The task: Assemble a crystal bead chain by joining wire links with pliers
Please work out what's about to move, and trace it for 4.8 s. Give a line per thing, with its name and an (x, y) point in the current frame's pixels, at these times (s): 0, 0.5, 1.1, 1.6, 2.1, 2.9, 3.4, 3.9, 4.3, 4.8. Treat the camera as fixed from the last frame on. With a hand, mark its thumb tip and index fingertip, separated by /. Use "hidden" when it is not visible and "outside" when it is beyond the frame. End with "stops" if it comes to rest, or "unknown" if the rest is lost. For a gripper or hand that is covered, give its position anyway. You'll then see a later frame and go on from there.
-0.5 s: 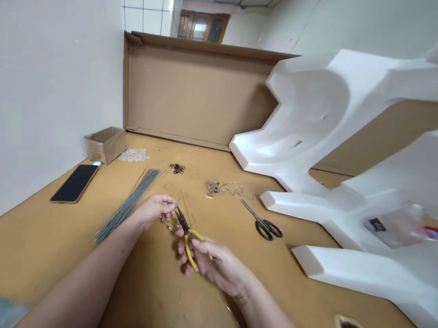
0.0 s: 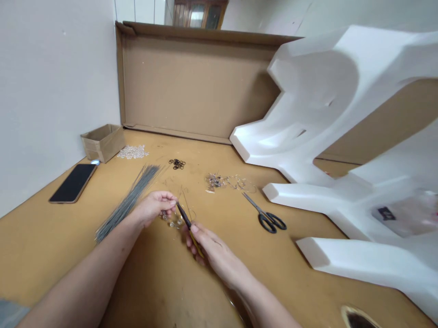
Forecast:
left hand: (178, 203)/(174, 202) (178, 206)/(175, 205) (175, 210)/(175, 210) stops

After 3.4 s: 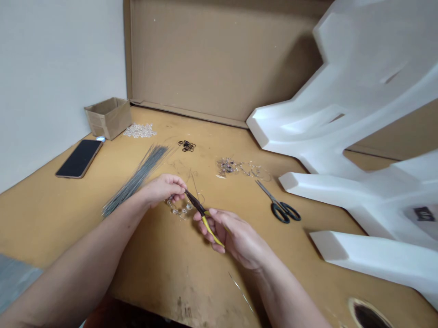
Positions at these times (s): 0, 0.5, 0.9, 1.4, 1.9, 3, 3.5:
left hand: (182, 191)/(185, 190) (182, 192)/(185, 190) (186, 191)/(185, 191) (185, 192)/(184, 193) (184, 192)/(185, 193) (184, 189)/(178, 193) (184, 195)/(176, 199)
right hand: (206, 208)/(198, 218) (205, 209)/(197, 217) (205, 209)/(197, 218) (203, 210)/(196, 222) (202, 212)/(196, 224) (209, 216)/(203, 205) (208, 219)/(202, 209)

